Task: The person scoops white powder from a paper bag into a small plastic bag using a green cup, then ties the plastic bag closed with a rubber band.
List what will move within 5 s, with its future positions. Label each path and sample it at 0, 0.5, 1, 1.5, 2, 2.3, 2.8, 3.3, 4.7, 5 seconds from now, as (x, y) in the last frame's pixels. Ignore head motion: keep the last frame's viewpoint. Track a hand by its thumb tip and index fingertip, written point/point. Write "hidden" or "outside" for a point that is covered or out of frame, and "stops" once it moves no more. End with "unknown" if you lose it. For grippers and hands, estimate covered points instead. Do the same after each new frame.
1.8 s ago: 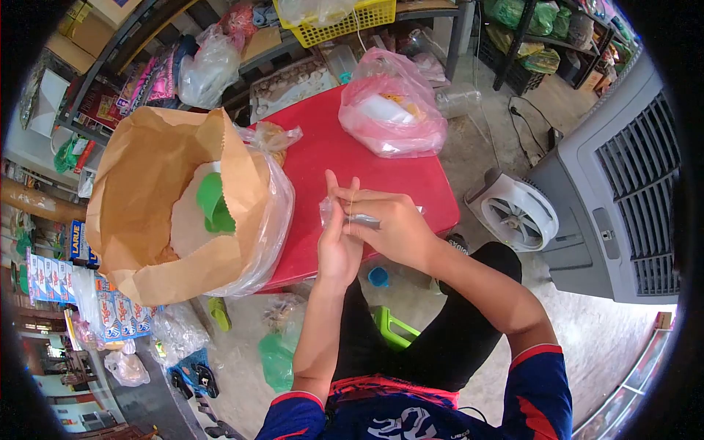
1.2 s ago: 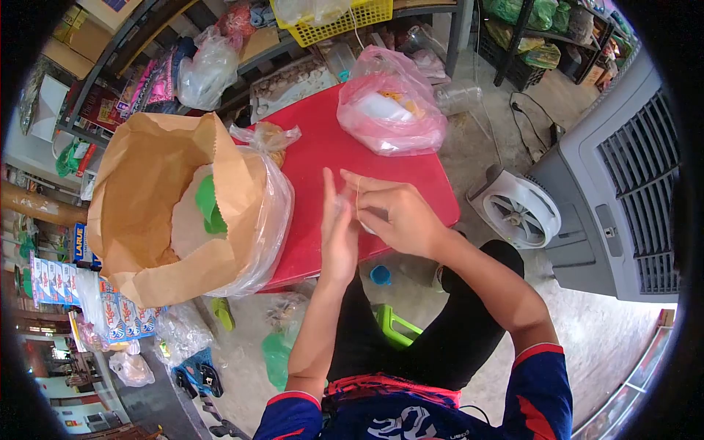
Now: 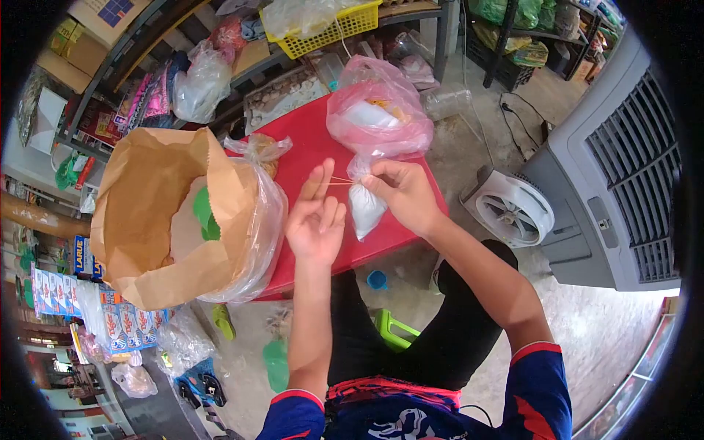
small plastic bag of white powder: (366, 205) (367, 220) (363, 212) (362, 213) (366, 217) (356, 215) (360, 222) (361, 221) (370, 201) (355, 198)
thin rubber band: (340, 181) (353, 190) (361, 193) (369, 196) (378, 199) (358, 201) (355, 195) (349, 194) (348, 174) (337, 180)
left hand: (308, 197)/(318, 181) (369, 203)/(353, 168) (360, 197)/(360, 181) (370, 211)/(355, 203) (366, 204)/(362, 211) (327, 191)/(345, 202) (337, 197)/(339, 194) (332, 199)/(337, 195) (306, 182)/(329, 160) (335, 172)/(329, 154)
right hand: (362, 181)/(359, 182) (357, 188)/(358, 192) (366, 194)/(370, 183) (377, 213)/(367, 206) (394, 210)/(398, 199) (379, 207)/(379, 218) (355, 209)/(344, 185) (356, 218)/(361, 207) (363, 174)/(366, 178) (355, 191)/(355, 185)

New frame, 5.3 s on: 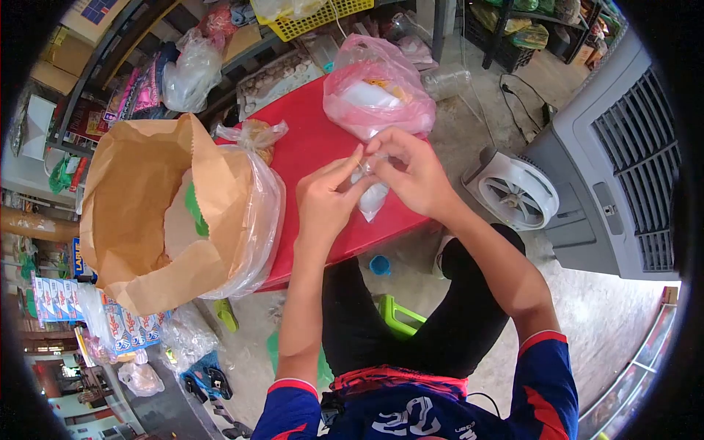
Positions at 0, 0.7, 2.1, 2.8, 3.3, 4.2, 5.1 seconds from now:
small plastic bag of white powder: (372, 195) (366, 192) (376, 201) (379, 199) (373, 176) (371, 188) (370, 185)
thin rubber band: hidden hidden hidden hidden (360, 149) hidden (358, 165)
left hand: (370, 180)/(361, 148) (367, 179)/(367, 158) (363, 187)/(366, 171) (379, 179)/(363, 186) (334, 156)/(350, 142) (371, 177)/(368, 139) (347, 161)/(347, 160)
right hand: (372, 160)/(367, 159) (391, 182)/(392, 174) (379, 194)/(378, 187) (377, 179)/(377, 179) (373, 145)/(376, 155) (379, 168)/(368, 158) (379, 175)/(381, 181)

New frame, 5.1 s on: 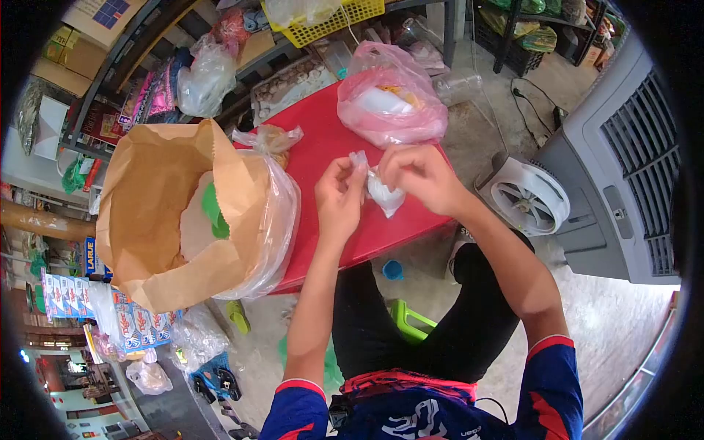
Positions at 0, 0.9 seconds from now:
left hand: (362, 166)/(362, 165) (369, 180)/(370, 177)
right hand: (393, 180)/(395, 186) (390, 176)/(372, 167)

